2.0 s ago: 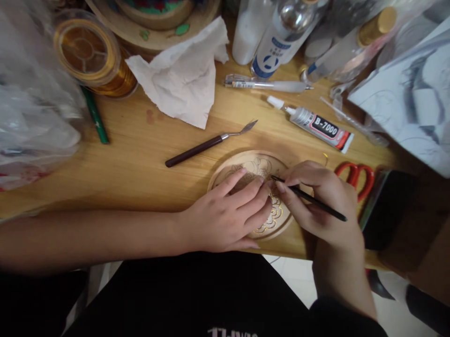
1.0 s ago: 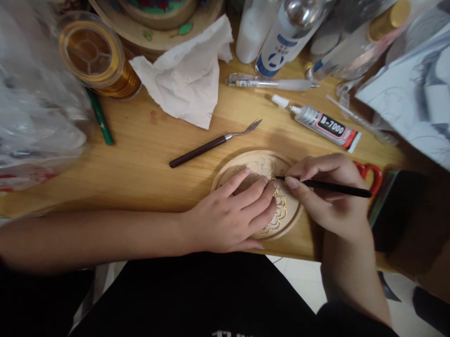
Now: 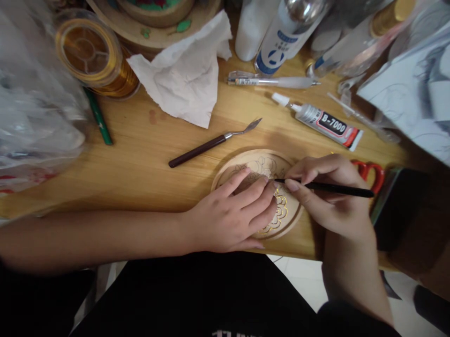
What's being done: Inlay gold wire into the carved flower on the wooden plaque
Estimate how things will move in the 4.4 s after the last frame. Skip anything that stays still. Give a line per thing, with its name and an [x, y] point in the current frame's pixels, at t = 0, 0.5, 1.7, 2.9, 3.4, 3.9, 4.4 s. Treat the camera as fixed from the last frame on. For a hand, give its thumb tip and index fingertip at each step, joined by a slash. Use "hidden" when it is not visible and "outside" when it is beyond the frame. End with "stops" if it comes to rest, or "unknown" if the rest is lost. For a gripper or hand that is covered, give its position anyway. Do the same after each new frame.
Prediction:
black tweezers: [324, 187] [327, 187] [350, 180] hidden outside [353, 271] [356, 213]
right hand: [281, 194]/[302, 185] [284, 195]/[306, 187] [306, 175]/[324, 175] unknown

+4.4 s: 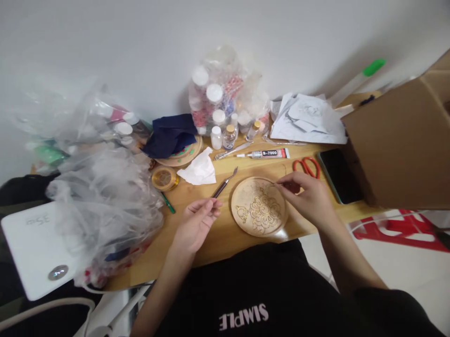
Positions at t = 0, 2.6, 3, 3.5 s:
black tweezers: [291, 185] outside outside outside
left hand: [217, 202]/[210, 203] [323, 81]/[324, 89] [344, 85]/[319, 106] [320, 76]/[317, 88]
right hand: [278, 185]/[277, 185] [396, 64]/[425, 37] [399, 61]/[425, 42] [388, 62]/[405, 42]

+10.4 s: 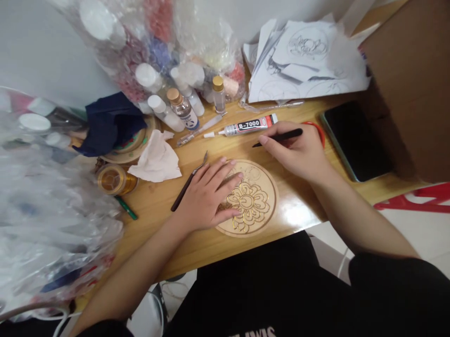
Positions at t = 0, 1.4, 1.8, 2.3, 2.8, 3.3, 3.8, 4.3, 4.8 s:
black tweezers: [278, 138] [268, 174] [267, 174] [267, 170] [266, 165] [267, 165] [269, 166] stops
right hand: [261, 140]/[261, 146] [255, 183]/[246, 177] [256, 184]/[244, 178] [253, 180]/[247, 177] [251, 177]/[248, 175] [252, 178]/[249, 175] stops

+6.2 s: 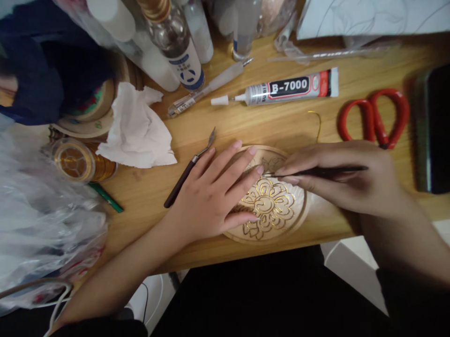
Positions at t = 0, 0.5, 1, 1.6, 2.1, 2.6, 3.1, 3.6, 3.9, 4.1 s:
black tweezers: [316, 171] [316, 171] [315, 172] [320, 176] [326, 182] [314, 176] [313, 184] [315, 185] [315, 186] [322, 186]
right hand: [286, 185]/[281, 179] [284, 183]/[280, 178] [284, 184]/[281, 179] [287, 189]/[283, 183] [295, 196]/[290, 193] [283, 185]/[281, 181] [283, 189]/[279, 186] [284, 190]/[278, 192] [285, 190]/[280, 191] [288, 194]/[285, 191]

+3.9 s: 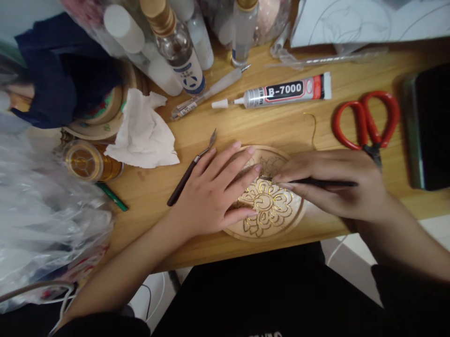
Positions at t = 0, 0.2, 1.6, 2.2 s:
black tweezers: [310, 182] [316, 181] [380, 160] hidden
right hand: [282, 187]/[278, 188] [285, 190]/[282, 187] [334, 170]/[329, 162] unknown

